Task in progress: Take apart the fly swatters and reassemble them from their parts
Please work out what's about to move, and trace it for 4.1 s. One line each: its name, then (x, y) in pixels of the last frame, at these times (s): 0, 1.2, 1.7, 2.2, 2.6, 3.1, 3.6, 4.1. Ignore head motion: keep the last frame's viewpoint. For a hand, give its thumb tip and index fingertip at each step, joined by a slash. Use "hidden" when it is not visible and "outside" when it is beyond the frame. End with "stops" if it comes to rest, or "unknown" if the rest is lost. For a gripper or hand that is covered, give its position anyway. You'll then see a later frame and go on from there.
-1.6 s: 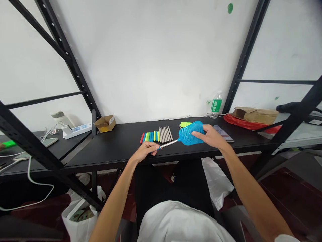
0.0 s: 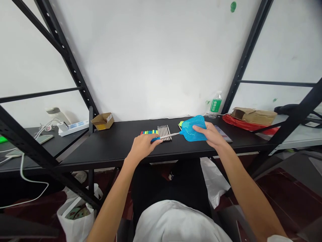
right hand: (194, 127)/(192, 127) (189, 133)/(188, 130) (189, 133)/(189, 133) (189, 132)/(188, 132) (189, 133)/(189, 129) (190, 132)/(188, 131) (189, 132)/(188, 131) (191, 130)/(190, 133)

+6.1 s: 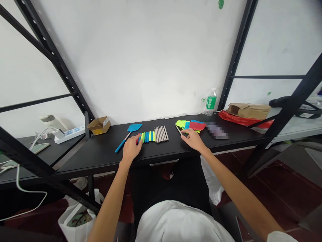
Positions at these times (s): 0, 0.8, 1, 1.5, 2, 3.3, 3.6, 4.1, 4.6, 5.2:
red swatter handle: (139, 135) (138, 138) (138, 138) (134, 134) (167, 141) (167, 145) stops
silver metal rod: (179, 131) (177, 135) (178, 133) (184, 129) (189, 126) (183, 132) (185, 133) (185, 134) stops
left hand: (141, 140)/(141, 135) (138, 143)/(138, 139) (137, 144)/(138, 139) (131, 138)/(131, 134) (160, 145)/(162, 139) (161, 147)/(164, 146) stops
right hand: (182, 136)/(181, 133) (181, 139)/(182, 140) (181, 138)/(183, 140) (184, 132)/(185, 136) (185, 129)/(186, 131) (182, 131)/(181, 133) (187, 126)/(187, 131) (190, 124)/(189, 127) stops

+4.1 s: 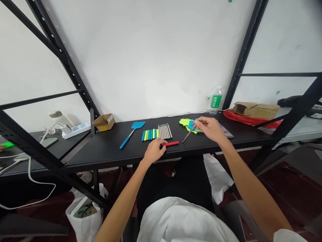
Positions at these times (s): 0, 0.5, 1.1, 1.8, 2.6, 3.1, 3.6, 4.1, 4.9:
red swatter handle: (172, 144) (172, 144) (172, 143) (172, 144) (171, 143) (171, 143) (170, 142) (167, 143) (162, 144)
silver metal rod: (190, 132) (191, 134) (191, 133) (190, 133) (189, 129) (188, 129) (188, 128) (187, 129) (182, 133)
right hand: (195, 122)/(194, 125) (193, 123)/(193, 125) (195, 122)/(193, 124) (188, 130)/(190, 135) (186, 130)/(186, 132) (185, 131)/(184, 133) (185, 129)/(184, 131) (185, 129)/(182, 130) (180, 134)/(178, 134)

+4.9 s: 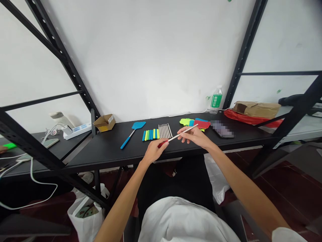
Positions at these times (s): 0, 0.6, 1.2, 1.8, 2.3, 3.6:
silver metal rod: (183, 132) (178, 132) (176, 137) stops
left hand: (168, 142)/(170, 141) (164, 141)/(166, 142) (161, 143)/(162, 142) stops
right hand: (181, 134)/(178, 134) (190, 125)/(188, 126) (185, 133)/(185, 136) stops

